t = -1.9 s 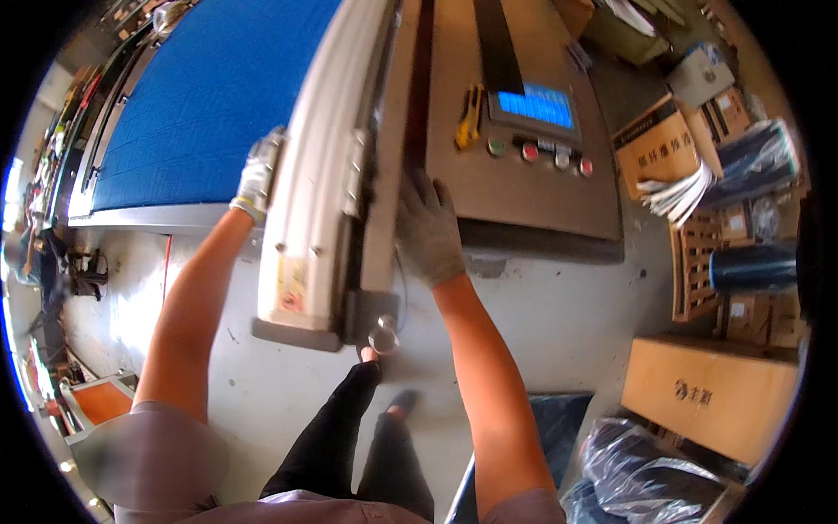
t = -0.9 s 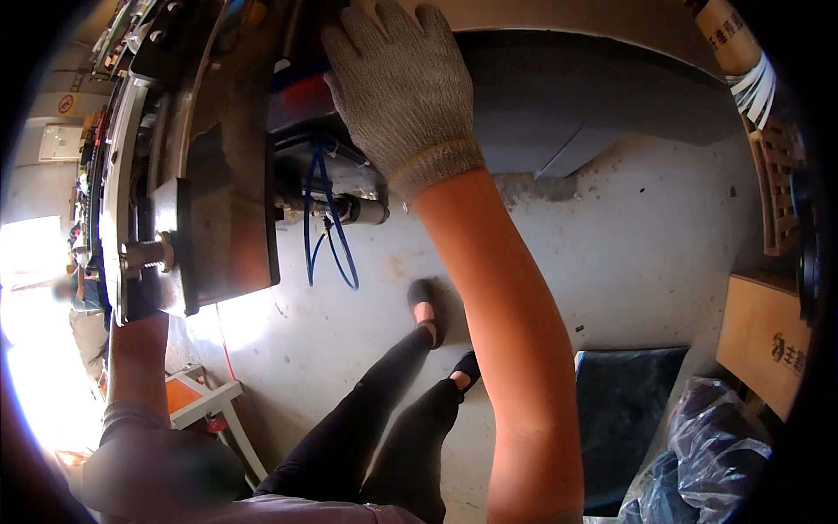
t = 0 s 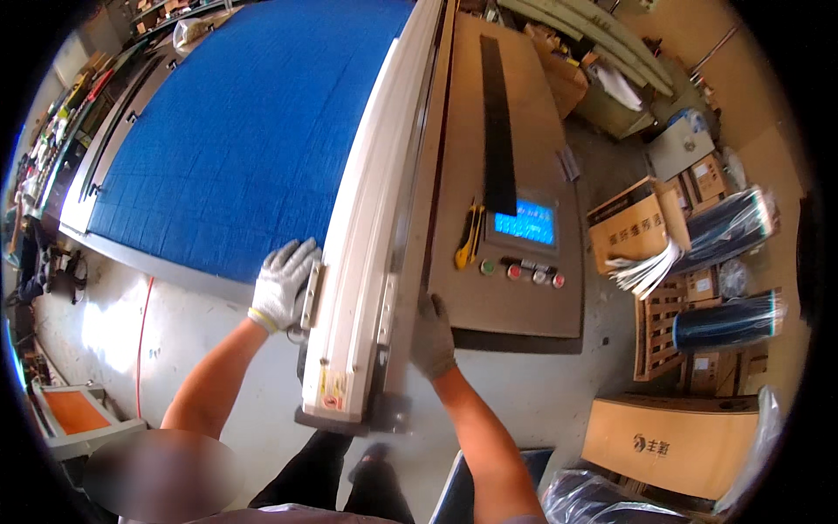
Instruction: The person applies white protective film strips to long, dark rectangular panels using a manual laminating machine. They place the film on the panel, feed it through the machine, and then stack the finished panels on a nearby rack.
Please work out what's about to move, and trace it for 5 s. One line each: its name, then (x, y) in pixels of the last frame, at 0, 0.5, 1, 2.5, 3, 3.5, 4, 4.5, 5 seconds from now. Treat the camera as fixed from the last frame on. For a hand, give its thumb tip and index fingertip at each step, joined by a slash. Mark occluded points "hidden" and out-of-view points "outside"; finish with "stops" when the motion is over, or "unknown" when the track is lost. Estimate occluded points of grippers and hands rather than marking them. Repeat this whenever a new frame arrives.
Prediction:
left hand: (313, 290)/(315, 251) (314, 290)/(322, 260) (312, 295)/(321, 259) (318, 291)/(325, 257) (315, 292)/(322, 259) (318, 287)/(324, 257) (315, 286)/(318, 252) (243, 263)/(229, 241) (245, 263)/(231, 242)
right hand: (404, 322)/(403, 296) (403, 331)/(397, 303) (405, 333)/(400, 311) (398, 327)/(396, 312) (395, 327)/(394, 310) (401, 330)/(398, 305) (445, 305)/(447, 288) (478, 278)/(487, 265) (484, 274)/(505, 269)

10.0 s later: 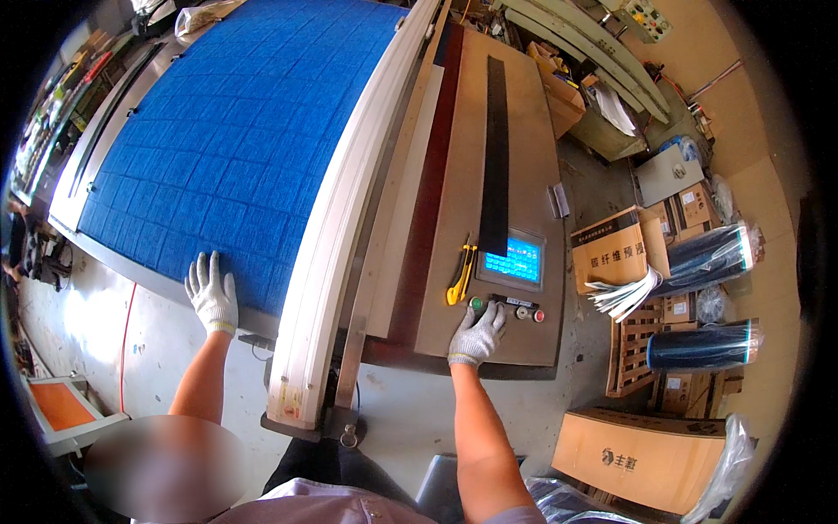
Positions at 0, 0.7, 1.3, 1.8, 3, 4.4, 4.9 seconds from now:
black strip with white backing: (403, 196) (403, 196) (403, 196) (403, 196) (403, 196) (403, 196) (394, 179)
left hand: (226, 275)/(213, 253) (225, 279)/(212, 256) (361, 324)/(357, 339) (371, 325)/(363, 334) (557, 364)/(553, 364) (597, 345)/(586, 349) (338, 337)/(336, 356)
right hand: (474, 308)/(493, 303) (473, 306)/(491, 301) (485, 349)/(492, 324) (488, 347)/(494, 325) (725, 245)/(721, 237) (642, 282)/(644, 278) (584, 307)/(580, 303)

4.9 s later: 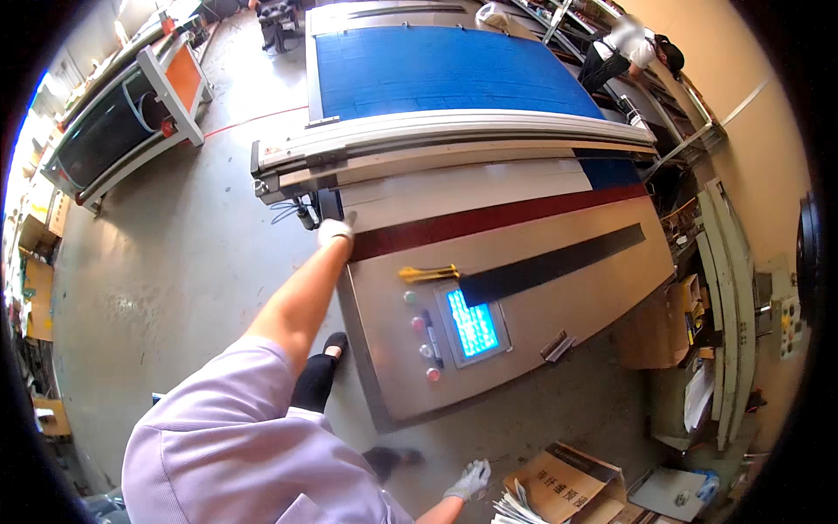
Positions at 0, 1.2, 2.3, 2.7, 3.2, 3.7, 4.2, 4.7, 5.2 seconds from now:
long black strip: (557, 265) (557, 265) (557, 265) (567, 248) (527, 247) (432, 252) (271, 132) (229, 93) outside
black strip with white backing: (465, 194) (606, 367) (562, 243) (568, 239) (530, 234) (429, 232) (239, 105) (211, 73) outside
left hand: (329, 220)/(315, 230) (399, 250)/(399, 188) (478, 285)/(478, 271) (478, 284)/(482, 264) (457, 242)/(464, 279) (300, 270)/(301, 289) (159, 217)/(166, 225) (142, 179)/(145, 180) (218, 67)/(220, 70)
right hand: (480, 456)/(483, 452) (687, 507)/(697, 462) (500, 297)/(506, 303) (502, 293)/(508, 298) (469, 287)/(471, 293) (479, 261)/(463, 249) (331, 68)/(371, 35) (283, 71)/(289, 72) outside

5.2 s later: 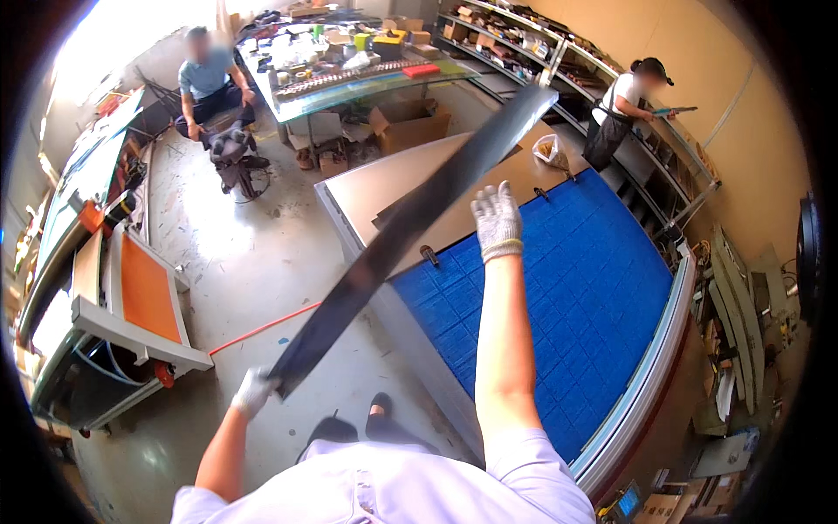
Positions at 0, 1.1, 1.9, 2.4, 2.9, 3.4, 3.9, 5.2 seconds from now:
long black strip: (409, 225) (445, 189) (445, 189) hidden hidden hidden hidden hidden
black strip with white backing: (409, 225) (441, 188) (553, 425) hidden hidden hidden hidden hidden
long white film strip: (611, 424) (611, 424) (611, 424) (611, 424) (611, 424) (611, 424) (612, 423) (641, 504)
left hand: (280, 385)/(283, 384) (367, 248)/(365, 254) outside outside (565, 520)/(567, 510) (555, 509)/(548, 503) (550, 480)/(527, 491) outside
right hand: (501, 197)/(494, 195) (386, 510)/(383, 510) outside outside outside outside outside outside

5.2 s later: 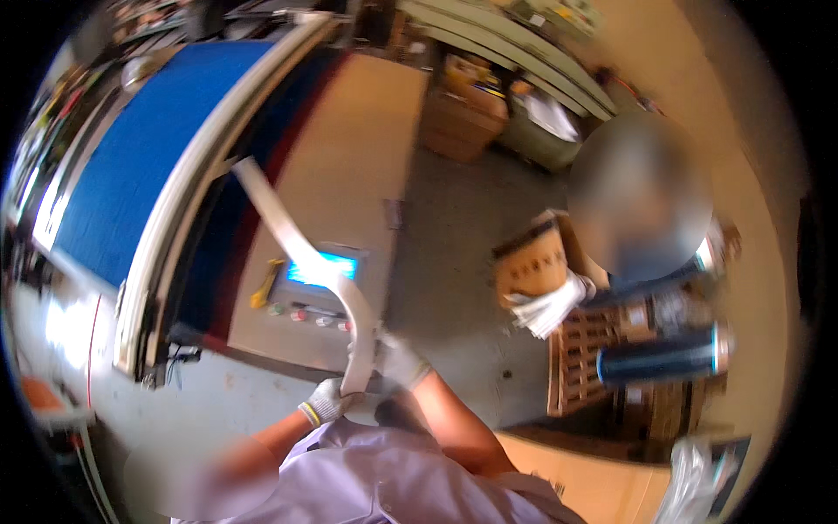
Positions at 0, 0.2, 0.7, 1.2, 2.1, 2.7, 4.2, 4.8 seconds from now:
long white film strip: (321, 269) (403, 319) (520, 332) (600, 295) hidden hidden hidden hidden
left hand: (361, 398)/(358, 393) (390, 370)/(399, 356) (531, 305)/(529, 301) (558, 288)/(552, 284) (485, 353)/(471, 354) (438, 491)/(436, 494) outside (62, 387)/(65, 387)
right hand: (371, 326)/(350, 327) (441, 373)/(434, 370) (529, 462)/(532, 454) (591, 360)/(590, 360) (540, 329)/(539, 332) (466, 282)/(463, 283) (100, 294)/(98, 283) (58, 291)/(62, 283)

